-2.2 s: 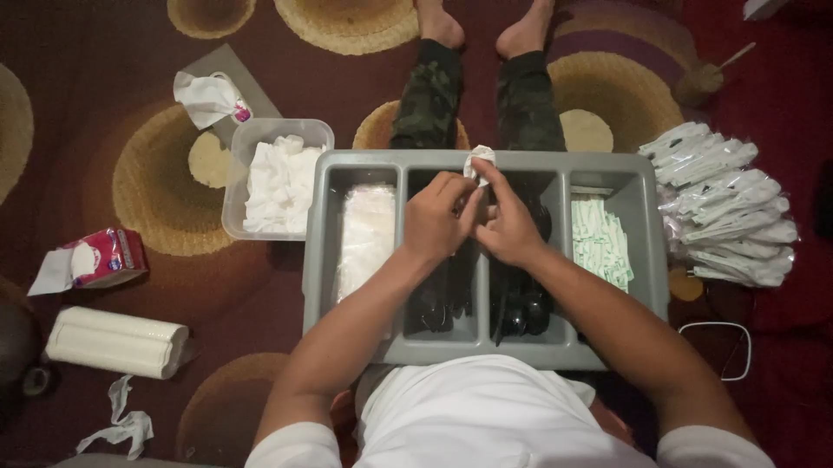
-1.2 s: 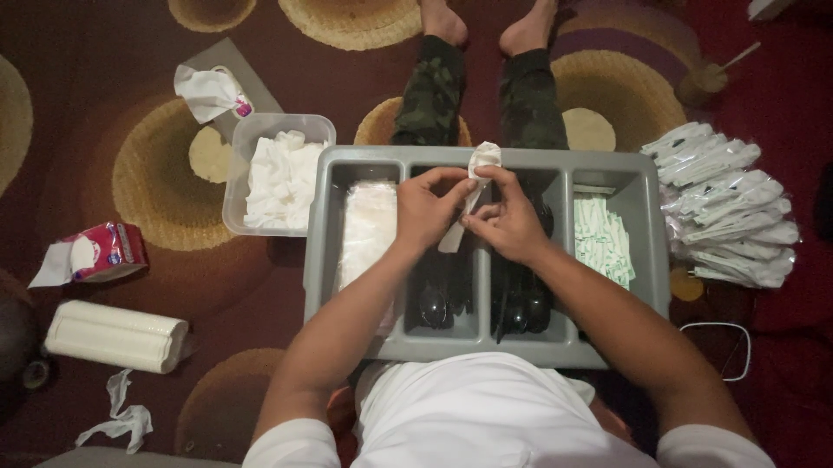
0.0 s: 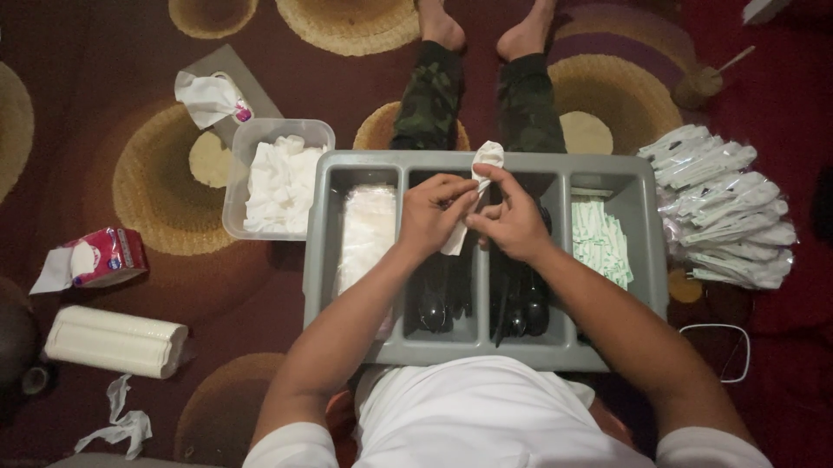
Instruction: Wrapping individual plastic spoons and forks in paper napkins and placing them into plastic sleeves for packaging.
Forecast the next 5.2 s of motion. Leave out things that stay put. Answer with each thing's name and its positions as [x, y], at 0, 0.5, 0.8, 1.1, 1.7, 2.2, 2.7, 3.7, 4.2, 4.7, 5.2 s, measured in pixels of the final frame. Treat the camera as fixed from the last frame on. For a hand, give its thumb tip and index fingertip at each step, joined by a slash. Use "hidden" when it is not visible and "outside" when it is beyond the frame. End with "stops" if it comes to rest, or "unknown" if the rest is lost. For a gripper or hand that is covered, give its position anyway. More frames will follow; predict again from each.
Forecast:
napkin-wrapped cutlery bundle: [479, 189] [490, 179] [496, 176] [499, 173] [507, 170] [518, 166] stops
left hand: [474, 196]/[478, 183] [482, 203]/[482, 187] [485, 208]/[486, 185] [478, 208]/[481, 189] [489, 217]/[484, 204] [482, 211]/[479, 203] [477, 210]/[474, 203] [478, 205]/[475, 199] [475, 205]/[469, 211] [475, 205]/[462, 220] [480, 205]/[469, 207]
right hand: [475, 224]/[483, 173] [481, 203]/[496, 155] [487, 200]/[505, 149] [488, 196]/[510, 149] [498, 184]/[522, 144] [505, 179]/[534, 142] [502, 183]/[535, 142] stops

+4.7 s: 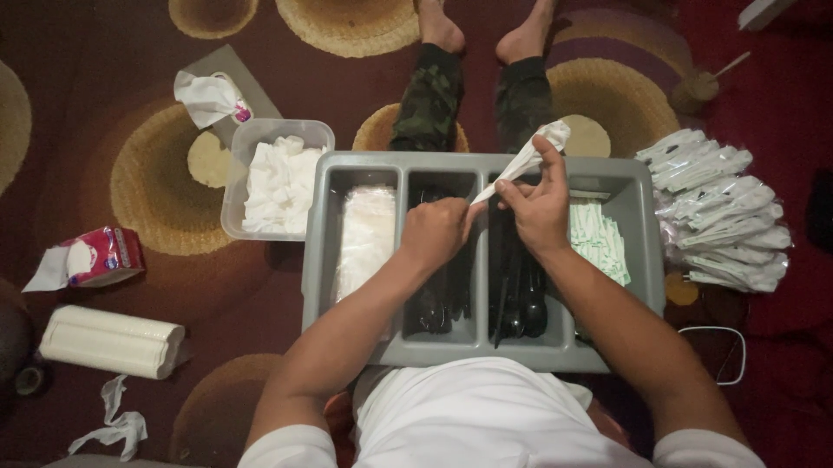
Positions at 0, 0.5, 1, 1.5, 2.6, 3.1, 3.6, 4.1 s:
left hand: [474, 206]/[461, 221] [478, 206]/[468, 208] [492, 214]/[468, 203] [481, 206]/[462, 202] [365, 185]/[355, 189] [349, 192]/[349, 196] [361, 199]/[363, 205] [372, 194]/[374, 179]

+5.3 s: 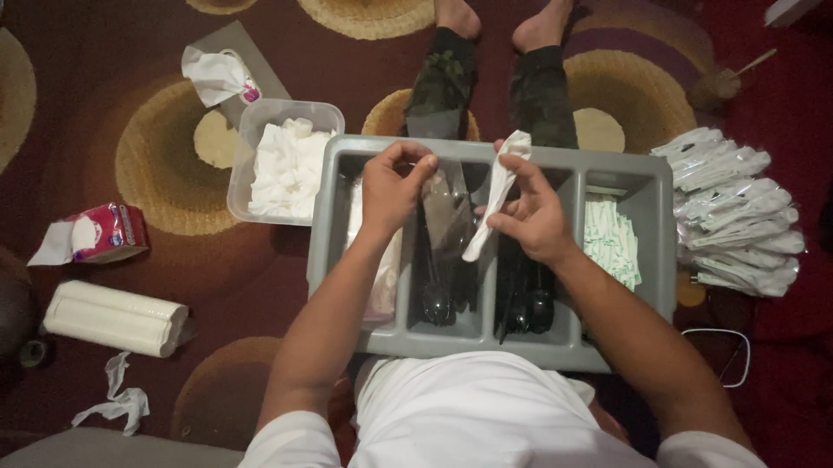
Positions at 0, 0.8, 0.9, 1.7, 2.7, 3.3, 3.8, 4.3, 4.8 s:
napkin-wrapped cutlery bundle: [497, 195] [494, 198] [483, 208] [517, 176] [470, 224] [464, 233] stops
clear plastic sleeve: [446, 208] [456, 163] [459, 167] [484, 178] [415, 147] [415, 137] [414, 128] [414, 105] [410, 144]
left hand: [434, 161]/[430, 155] [453, 176]/[450, 172] [457, 176]/[454, 171] [478, 219]/[482, 208] [426, 154]/[424, 154] [433, 153]/[428, 151] [445, 169]/[443, 162] [449, 179]/[448, 172] [446, 193]/[448, 180]
right hand: [484, 222]/[502, 154] [476, 228]/[497, 159] [464, 241]/[480, 173] [503, 197]/[536, 140] [471, 258]/[471, 198] [464, 261]/[454, 205] [465, 259]/[456, 205] [464, 257]/[454, 203] [463, 259]/[450, 213]

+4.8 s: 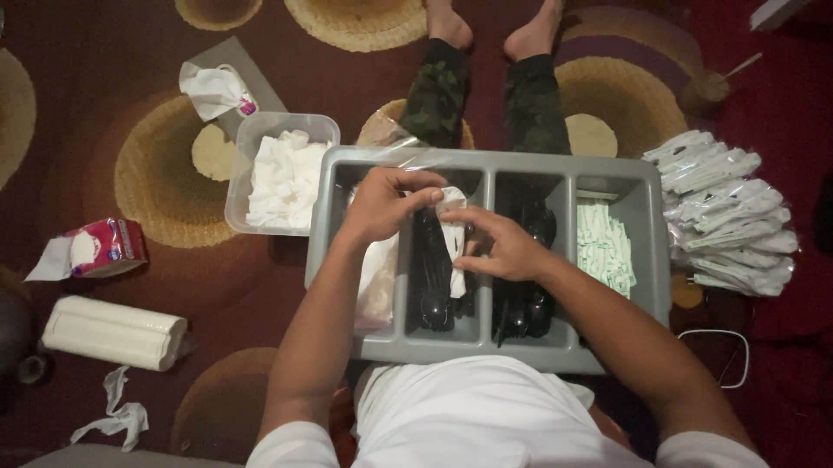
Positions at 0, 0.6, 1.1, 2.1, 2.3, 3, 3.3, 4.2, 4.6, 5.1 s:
clear plastic sleeve: [402, 149] [418, 163] [436, 174] [434, 171] [437, 172] [442, 174] stops
right hand: [458, 262]/[444, 217] [457, 262]/[442, 218] [469, 270]/[451, 219] [469, 273]/[448, 223] [468, 274]/[445, 224] [467, 273]/[445, 225] [468, 273]/[446, 224] [466, 276]/[455, 225] [467, 274]/[469, 203] [467, 277]/[459, 201]

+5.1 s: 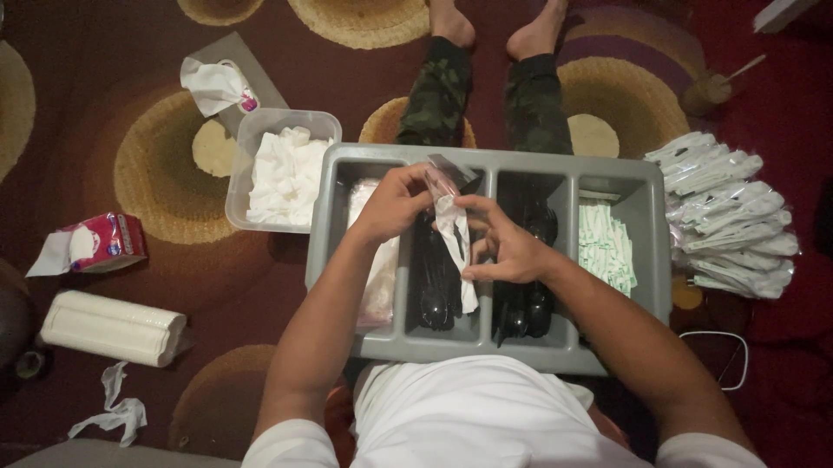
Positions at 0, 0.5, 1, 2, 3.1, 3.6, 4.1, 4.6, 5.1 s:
napkin-wrapped cutlery bundle: [459, 250] [460, 248] [457, 240] [453, 238] [451, 233] [452, 229] stops
clear plastic sleeve: [448, 175] [449, 172] [458, 171] [460, 166] [463, 180] [457, 170] [449, 166] [445, 161] [451, 159]
left hand: [449, 196]/[450, 191] [449, 186]/[453, 165] [450, 209]/[445, 154] [446, 189]/[447, 181] [440, 204]/[441, 193] [447, 210]/[440, 200] [450, 221]/[435, 219] [451, 222]/[440, 215] [461, 233]/[437, 232]
right hand: [469, 277]/[461, 200] [464, 273]/[459, 205] [463, 266]/[463, 196] [461, 262]/[465, 196] [458, 255]/[475, 182] stops

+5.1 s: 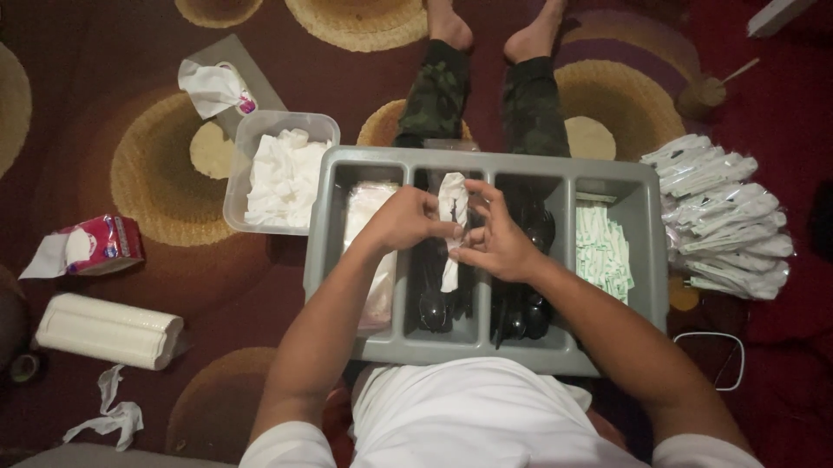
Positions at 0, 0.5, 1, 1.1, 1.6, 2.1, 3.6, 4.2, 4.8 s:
napkin-wrapped cutlery bundle: [453, 227] [451, 219] [431, 180] [431, 179] [433, 176] [431, 171] [442, 172] [446, 171] [432, 174]
clear plastic sleeve: [449, 160] [440, 141] [378, 115] [377, 114] [377, 116] [368, 110] [383, 117] [384, 120] [369, 124]
left hand: [460, 234]/[435, 233] [461, 224]/[442, 224] [445, 178]/[427, 190] [444, 175]/[427, 187] [445, 173]/[429, 184] [440, 170]/[423, 184] [452, 179]/[432, 192] [453, 185]/[436, 189] [440, 172]/[420, 186]
right hand: [459, 252]/[471, 184] [459, 250]/[475, 180] [460, 244]/[476, 173] [461, 245]/[475, 175] [468, 225]/[471, 196] [469, 226]/[470, 200] [470, 220]/[473, 205] [475, 216]/[477, 205] [504, 226]/[503, 182]

